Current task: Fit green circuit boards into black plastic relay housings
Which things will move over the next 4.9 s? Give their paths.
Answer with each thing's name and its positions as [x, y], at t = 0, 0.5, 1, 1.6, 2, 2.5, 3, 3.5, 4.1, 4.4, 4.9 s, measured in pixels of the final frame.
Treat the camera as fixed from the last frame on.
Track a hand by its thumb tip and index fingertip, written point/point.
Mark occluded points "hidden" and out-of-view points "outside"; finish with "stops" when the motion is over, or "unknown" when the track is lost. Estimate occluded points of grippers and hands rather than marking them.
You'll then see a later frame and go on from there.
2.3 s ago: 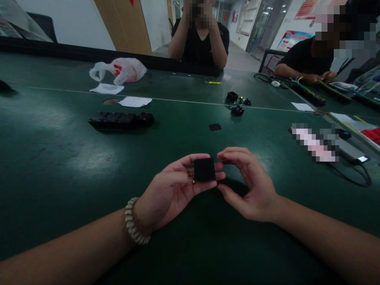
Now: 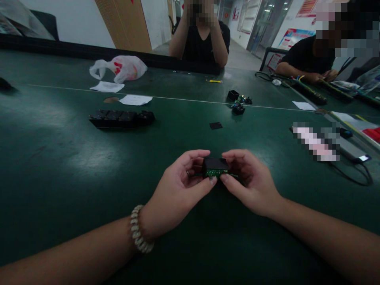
left hand: [220, 179]/[212, 155] [216, 172]/[211, 159] [220, 181]/[212, 161] [216, 172]/[210, 163] [205, 155]/[211, 169] [212, 160]/[214, 173] [217, 167]/[215, 178] [218, 166]/[219, 172] [217, 169]/[211, 159] [218, 175]/[212, 159] [218, 177]/[210, 157]
right hand: [221, 179]/[222, 160] [222, 182]/[219, 165] [224, 180]/[221, 167] [218, 191]/[220, 169] [225, 176]/[221, 172] [229, 167]/[223, 175] [229, 165]/[220, 174] [228, 167]/[224, 173] [225, 184]/[225, 168] [224, 185]/[229, 165] [224, 189]/[232, 171]

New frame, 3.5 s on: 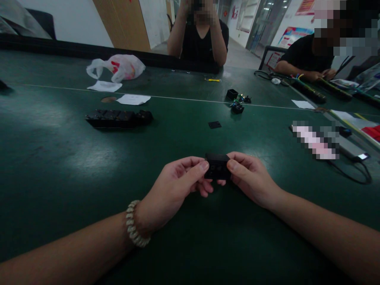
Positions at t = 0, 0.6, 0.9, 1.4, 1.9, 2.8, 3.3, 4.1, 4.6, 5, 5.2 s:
black plastic housing with green circuit board: [217, 167] [215, 166] [213, 169] [215, 171] [213, 166] [211, 167] [212, 165] [211, 161] [208, 166] stops
left hand: [215, 163]/[216, 169] [214, 167]/[209, 157] [216, 172]/[210, 156] [216, 174]/[208, 154] [219, 177]/[209, 156] [215, 181]/[208, 159] [219, 179]/[212, 159] [213, 172]/[207, 152] [214, 179]/[210, 158] stops
right hand: [226, 164]/[221, 171] [223, 181]/[223, 165] [222, 183]/[226, 162] [222, 186]/[229, 167] [225, 179]/[220, 162] [222, 176]/[218, 167] [223, 171]/[220, 157] [227, 162]/[222, 153] [224, 148]/[221, 140] [212, 125]/[209, 119] [215, 128]/[210, 125]

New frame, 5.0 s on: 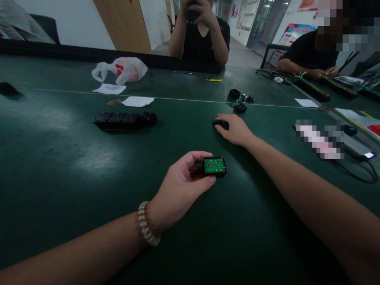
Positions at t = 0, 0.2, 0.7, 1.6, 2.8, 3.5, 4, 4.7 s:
flat black plastic cover: [218, 123] [217, 125] [220, 130] [246, 159] [240, 163] [241, 161] [240, 164] [240, 166]
right hand: [216, 126]/[212, 120] [218, 129]/[214, 125] [225, 131]/[218, 124] [246, 158]/[256, 166] [245, 160]/[240, 158] [246, 157]/[241, 158] [236, 171]/[240, 154] [234, 180]/[236, 156]

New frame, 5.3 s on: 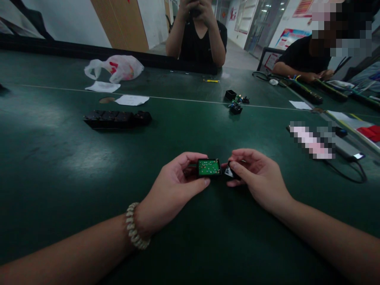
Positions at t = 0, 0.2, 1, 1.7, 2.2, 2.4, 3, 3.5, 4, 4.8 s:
flat black plastic cover: [231, 170] [232, 170] [227, 161] [226, 161] [230, 163] [230, 164] [231, 164] [242, 161] [230, 159] [234, 154]
right hand: [228, 164]/[231, 154] [228, 162]/[231, 154] [231, 158]/[229, 150] [230, 165]/[232, 161] [230, 173]/[236, 157] [230, 174]/[239, 155] [231, 169]/[237, 168] [231, 171]/[244, 169] [229, 169]/[233, 156] [238, 155]/[233, 157]

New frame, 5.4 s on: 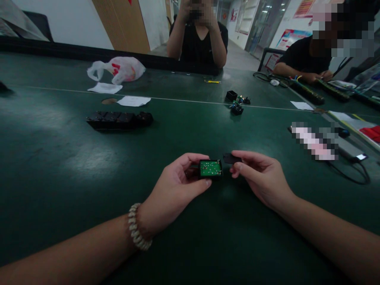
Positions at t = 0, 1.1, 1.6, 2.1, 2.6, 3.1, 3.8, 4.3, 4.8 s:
black plastic housing with green circuit board: [211, 169] [210, 169] [210, 169] [210, 169] [210, 169] [210, 170] [212, 173] [214, 177] [214, 178]
flat black plastic cover: [232, 158] [232, 166] [235, 167] [240, 164] [243, 164] [235, 160] [223, 172] [217, 177] [217, 178]
left hand: [215, 182]/[211, 161] [215, 182]/[211, 162] [215, 181]/[210, 161] [215, 182]/[210, 161] [215, 181]/[211, 161] [214, 181]/[210, 161] [217, 186]/[213, 164] [218, 190]/[217, 168] [220, 191]/[218, 169]
right hand: [231, 168]/[231, 154] [233, 170]/[236, 170] [232, 171]/[238, 167] [242, 165]/[252, 169] [241, 164]/[250, 170] [230, 174]/[236, 162] [227, 184]/[226, 172] [223, 187]/[220, 177] [221, 187]/[218, 178]

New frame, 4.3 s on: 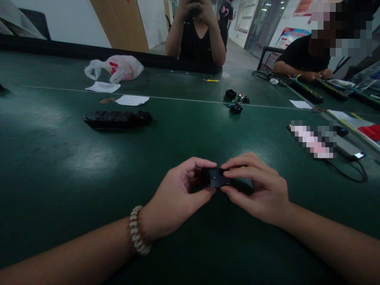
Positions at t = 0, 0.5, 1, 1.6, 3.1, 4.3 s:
flat black plastic cover: [219, 177] [219, 178] [218, 178] [216, 172] [222, 165] hidden
left hand: [220, 190]/[218, 168] [221, 191]/[220, 169] [223, 191]/[219, 168] [220, 189]/[214, 163] [211, 162]/[219, 164] [221, 183]/[215, 162]
right hand: [225, 187]/[222, 177] [223, 187]/[219, 179] [222, 189]/[220, 180] [226, 188]/[218, 173] [228, 190]/[232, 169] [222, 190]/[223, 166]

